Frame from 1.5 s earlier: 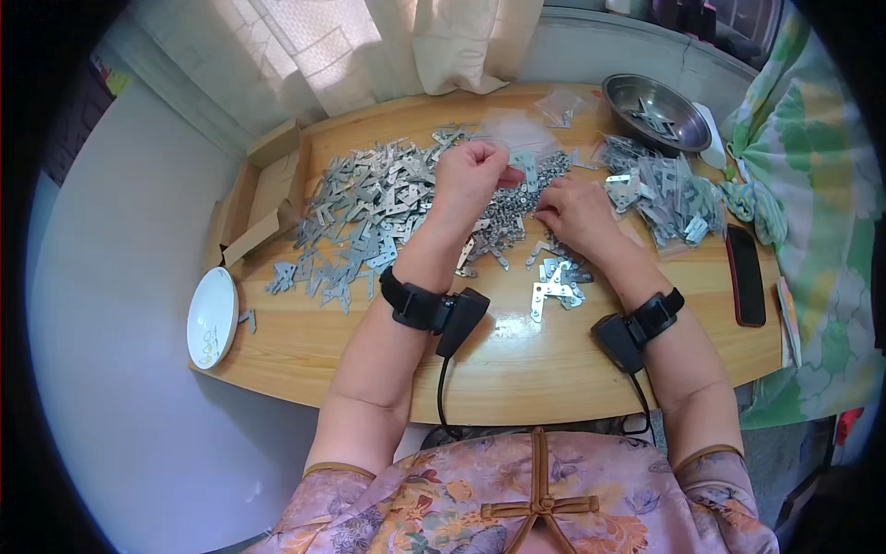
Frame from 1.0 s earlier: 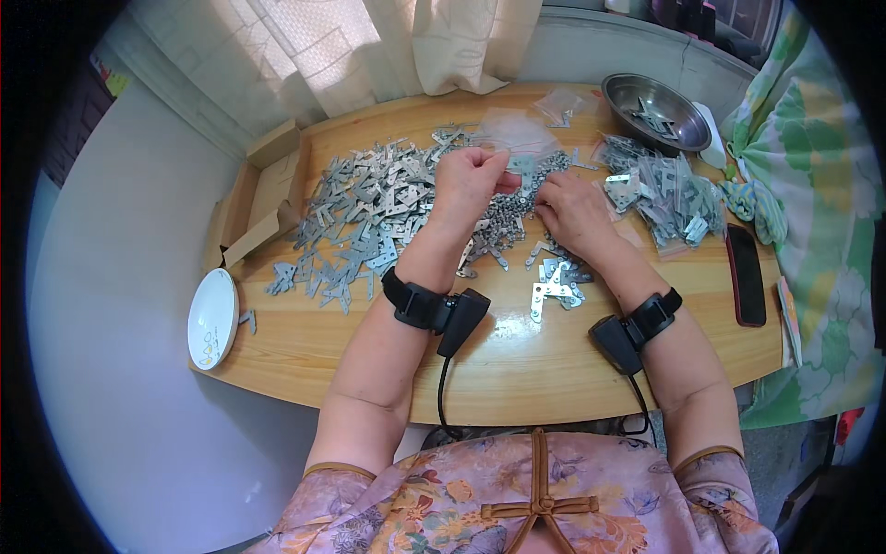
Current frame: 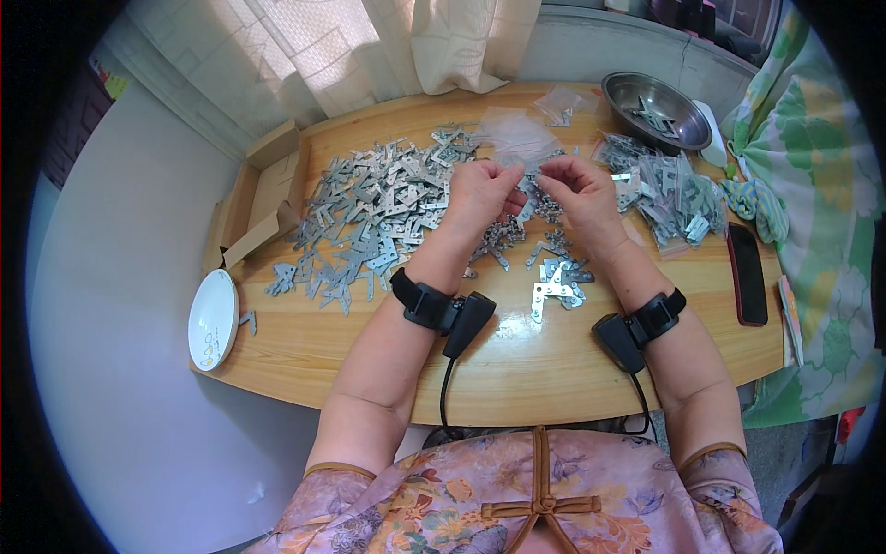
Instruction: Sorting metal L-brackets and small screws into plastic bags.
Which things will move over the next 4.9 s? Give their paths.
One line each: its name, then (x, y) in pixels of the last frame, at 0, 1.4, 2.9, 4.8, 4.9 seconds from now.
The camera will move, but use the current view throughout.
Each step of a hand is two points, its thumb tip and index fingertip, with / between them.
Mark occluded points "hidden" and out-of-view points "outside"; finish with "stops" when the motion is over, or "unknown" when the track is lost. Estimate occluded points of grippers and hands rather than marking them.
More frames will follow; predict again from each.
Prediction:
metal L-bracket: (526, 188) (533, 188) (533, 186) (543, 176) (542, 176)
left hand: (522, 166)/(519, 183) (532, 168)/(540, 184) (532, 176)/(535, 184) (540, 175)/(546, 173) (539, 175)/(545, 172)

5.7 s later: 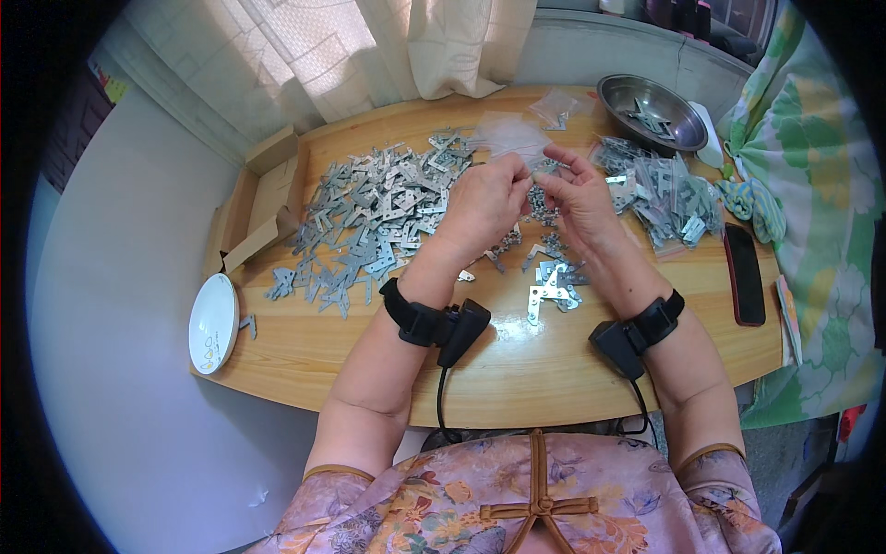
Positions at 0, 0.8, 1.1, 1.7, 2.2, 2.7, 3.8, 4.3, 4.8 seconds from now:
metal L-bracket: (534, 187) (538, 197) (539, 202) (535, 173) (532, 168) (538, 165) (538, 196) (535, 184) (534, 186)
left hand: (525, 182)/(519, 185) (527, 199)/(519, 192) (523, 202)/(515, 195) (524, 170)/(520, 168) (520, 161)/(518, 163) (528, 162)/(526, 165) (539, 196)/(545, 188) (533, 186)/(525, 189) (529, 169)/(533, 189)
right hand: (540, 176)/(545, 151) (521, 209)/(525, 159) (520, 214)/(520, 163) (527, 198)/(536, 145) (536, 189)/(546, 144) (527, 201)/(531, 152) (544, 175)/(563, 134) (528, 196)/(535, 147) (534, 189)/(543, 137)

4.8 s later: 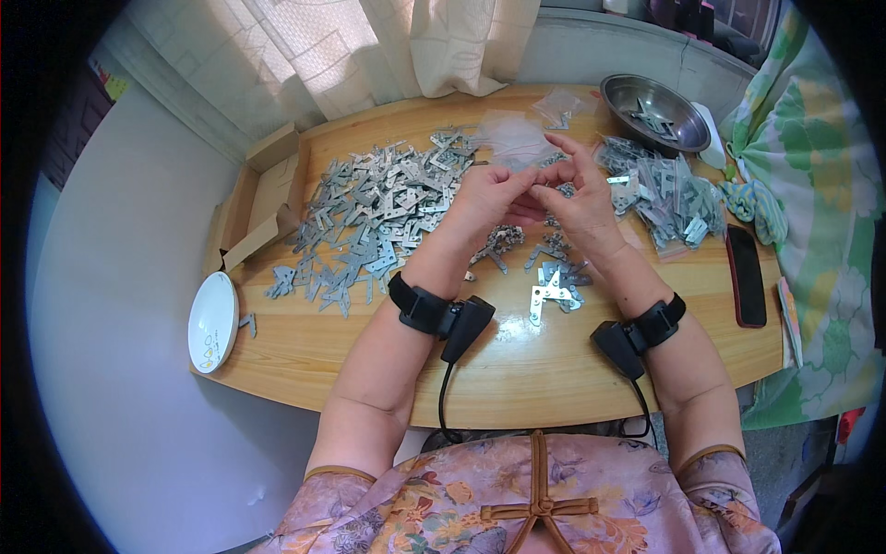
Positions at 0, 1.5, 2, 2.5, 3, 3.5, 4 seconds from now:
metal L-bracket: (537, 186) (541, 167) (534, 164) (532, 169) (527, 180) stops
left hand: (532, 169)/(536, 189) (537, 182)/(528, 183) (522, 170)/(522, 171) (521, 162)/(528, 168) (526, 166)/(530, 173) (534, 168)/(540, 176) (536, 178)/(541, 181)
right hand: (537, 189)/(546, 137) (530, 202)/(541, 133) (540, 187)/(557, 135) (547, 179)/(560, 139) (540, 187)/(547, 145) (555, 170)/(562, 140) (549, 176)/(544, 159)

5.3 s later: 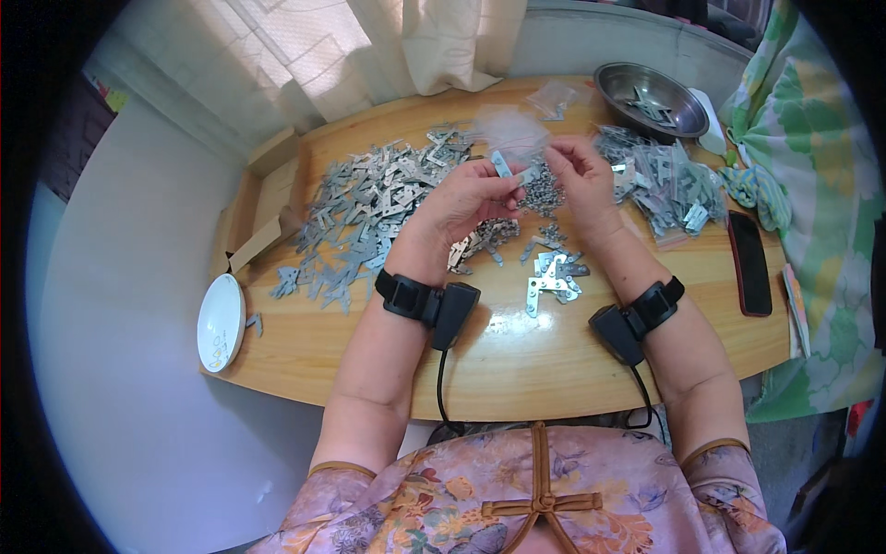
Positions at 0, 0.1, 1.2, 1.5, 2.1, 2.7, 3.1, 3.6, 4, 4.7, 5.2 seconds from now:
metal L-bracket: (509, 173) (510, 181) (517, 278) stops
left hand: (514, 173)/(524, 169) (517, 181)/(526, 177) (535, 247)/(525, 238) (532, 190)/(520, 195) (502, 155)/(508, 156) (501, 152)/(505, 156) (515, 168)/(506, 168) (528, 181)/(513, 181) (535, 184)/(527, 180) (510, 163)/(511, 159) (511, 170)/(511, 158)
right hand: (542, 159)/(543, 153) (553, 152)/(553, 148) (531, 203)/(525, 182) (532, 191)/(530, 167) (566, 145)/(545, 137) (563, 150)/(557, 142) (530, 168)/(531, 162) (536, 169)/(536, 159) (546, 169)/(545, 162) (545, 166)/(545, 163) (534, 174)/(537, 153)

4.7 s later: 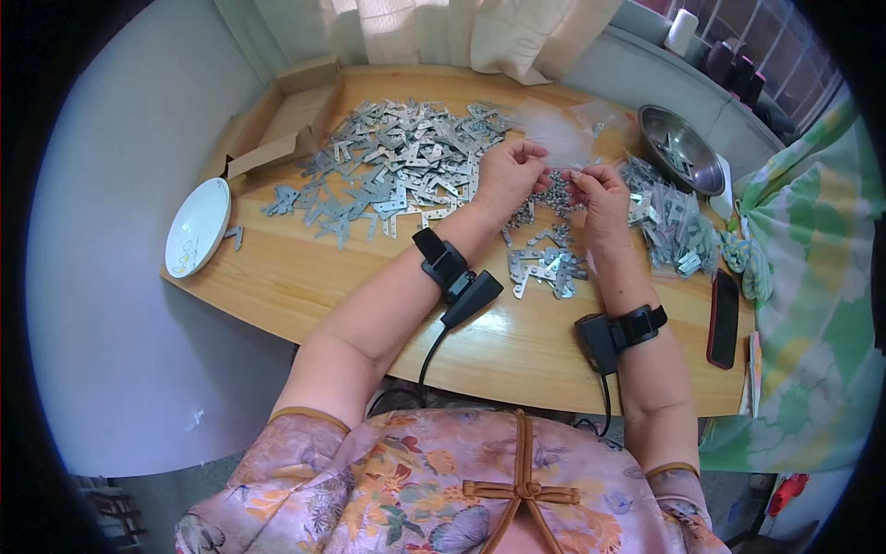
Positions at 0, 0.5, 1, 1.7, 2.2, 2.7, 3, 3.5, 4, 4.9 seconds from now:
metal L-bracket: (519, 262) (519, 262) (519, 262) (519, 262) (519, 262) (518, 261) (517, 260) (522, 229) (557, 164) (557, 153)
left hand: (545, 158)/(545, 155) (545, 164)/(547, 154) (547, 167)/(548, 158) (548, 169)/(551, 161) (528, 142)/(530, 140) (526, 144)/(523, 143) (525, 145)/(522, 144) (524, 147)/(524, 143) (533, 149)/(532, 146) (541, 151)/(543, 149)
right hand: (576, 172)/(576, 169) (563, 175)/(571, 158) (571, 176)/(569, 161) (579, 176)/(578, 163) (571, 175)/(578, 165) (532, 254)/(529, 244) (529, 251)/(529, 243) (534, 234)/(530, 221) (565, 173)/(573, 165) (556, 189)/(565, 183)

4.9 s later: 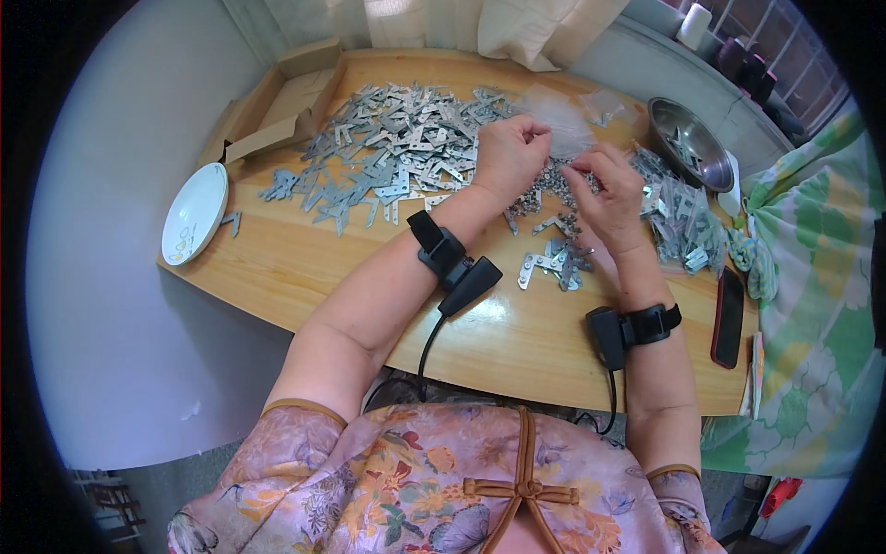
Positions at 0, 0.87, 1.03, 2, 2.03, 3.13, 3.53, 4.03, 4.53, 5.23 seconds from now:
metal L-bracket: (532, 263) (535, 229) (552, 202) (571, 145) (571, 145) hidden hidden hidden hidden hidden
metal L-bracket: (569, 281) (569, 281) (569, 281) (569, 281) (569, 281) (568, 280) (555, 235) (549, 221) (570, 154) (566, 139)
metal L-bracket: (561, 253) (561, 253) (561, 253) (561, 253) (561, 253) (557, 261) (537, 238) stops
right hand: (563, 177)/(572, 171) (543, 239)/(547, 226) (555, 197)/(559, 191) (585, 162)/(584, 155) (585, 163)/(583, 155) (571, 267)/(571, 243) (550, 237)/(556, 220) (562, 224)/(563, 213) (577, 159)/(582, 155) (578, 164)/(568, 149)

